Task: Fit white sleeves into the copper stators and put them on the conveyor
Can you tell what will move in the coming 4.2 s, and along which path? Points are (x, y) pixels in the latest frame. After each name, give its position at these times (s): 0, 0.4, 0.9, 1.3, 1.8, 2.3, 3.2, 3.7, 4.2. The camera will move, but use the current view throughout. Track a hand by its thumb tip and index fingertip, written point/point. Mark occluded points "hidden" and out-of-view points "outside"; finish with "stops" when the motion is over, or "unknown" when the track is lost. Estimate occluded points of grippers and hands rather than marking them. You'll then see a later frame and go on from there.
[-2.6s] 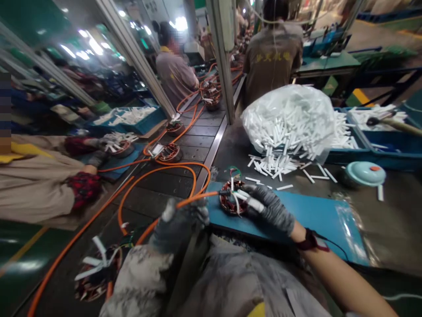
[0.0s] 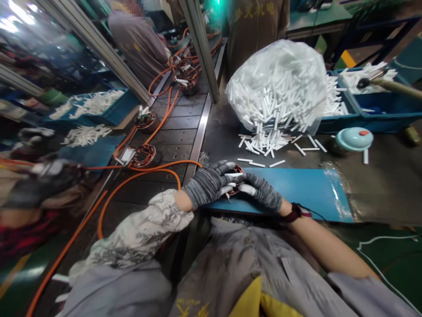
copper stator with orange cable: (231, 180) (233, 186) (235, 186) (243, 186) (231, 185) (228, 179) (224, 172) stops
left hand: (232, 186)/(242, 176) (238, 185)/(242, 173) (243, 187)/(246, 180) unknown
right hand: (239, 186)/(232, 181) (241, 185)/(231, 181) (239, 185)/(236, 184) (252, 180)/(249, 174) (232, 196)/(235, 203) (249, 167)/(250, 184) (256, 173)/(254, 170) (258, 178)/(253, 175) (238, 177)/(245, 198)

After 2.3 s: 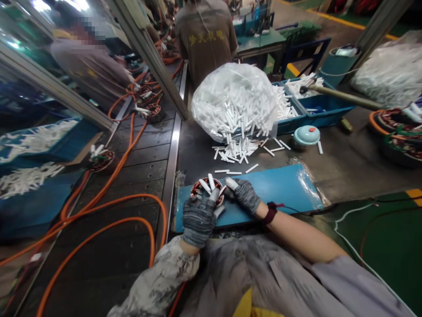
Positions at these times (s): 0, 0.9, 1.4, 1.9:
right hand: (224, 180)/(229, 195) (232, 184)/(230, 181) (235, 188)/(231, 186) (216, 192)/(227, 211)

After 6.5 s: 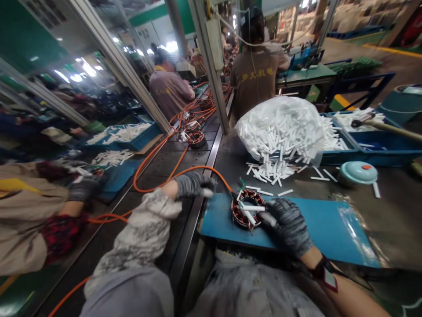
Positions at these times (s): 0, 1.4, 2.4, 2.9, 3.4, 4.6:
left hand: (221, 190)/(217, 188) (258, 210)/(258, 208) (244, 209)/(248, 211) (258, 221)/(252, 218) (262, 219)/(257, 215) (258, 205)/(260, 197)
right hand: (260, 211)/(261, 205) (261, 214)/(257, 208) (250, 207)/(248, 214) (267, 212)/(264, 204) (265, 210)/(264, 209) (270, 232)/(258, 212)

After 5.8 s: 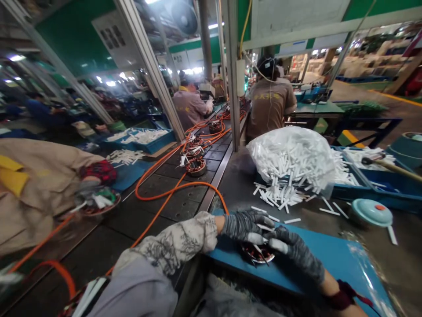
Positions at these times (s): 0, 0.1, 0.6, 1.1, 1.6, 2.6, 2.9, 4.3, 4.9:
copper stator with orange cable: (258, 245) (258, 244) (261, 246) (262, 245) (262, 246) (264, 245) (264, 245) (261, 242) (262, 237)
left hand: (265, 243)/(265, 242) (263, 240)/(262, 243) (268, 248)/(270, 234) (270, 245)/(272, 231) (270, 247)/(276, 237) (273, 242)/(273, 231) (275, 248)/(276, 230) (270, 244)/(277, 243) (266, 244)/(268, 245)

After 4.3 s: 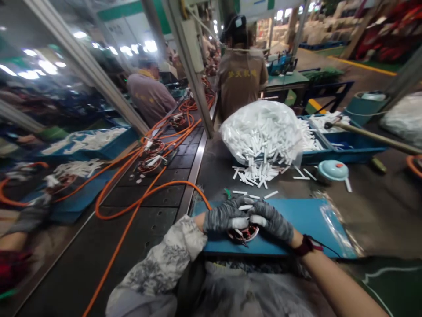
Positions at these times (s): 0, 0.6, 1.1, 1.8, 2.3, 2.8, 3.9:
copper stator with orange cable: (243, 225) (245, 221) (249, 222) (247, 221) (245, 219) (243, 209) (235, 202)
left hand: (251, 226)/(258, 221) (247, 227)/(250, 227) (243, 223)/(255, 211) (244, 221)/(251, 207) (239, 249)/(249, 205) (250, 224)/(246, 201) (240, 214)/(244, 208)
right hand: (251, 218)/(240, 214) (251, 218)/(243, 217) (252, 219)/(244, 218) (249, 217)/(244, 214) (255, 250)/(254, 232) (260, 216)/(258, 234) (266, 200)/(264, 196)

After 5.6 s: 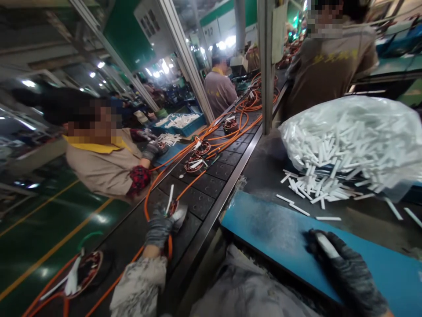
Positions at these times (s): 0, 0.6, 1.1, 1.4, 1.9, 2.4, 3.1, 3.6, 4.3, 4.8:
copper stator with orange cable: (171, 213) (171, 219) (170, 227) (168, 236) stops
copper stator with orange cable: (195, 165) (195, 165) (206, 180) (231, 194) (270, 216) (273, 216) (273, 218) (274, 218) (274, 219) (277, 228)
left hand: (182, 207)/(172, 199) (208, 156)/(202, 152) (215, 172)/(213, 171) unknown
right hand: (316, 242)/(311, 234) (311, 236)/(308, 234) (312, 232)/(305, 236) (289, 236)/(290, 220) (273, 237)/(269, 220) (299, 219)/(294, 212) (282, 230)/(272, 217) (277, 220)/(275, 218) (310, 239)/(308, 228) (287, 234)/(278, 222)

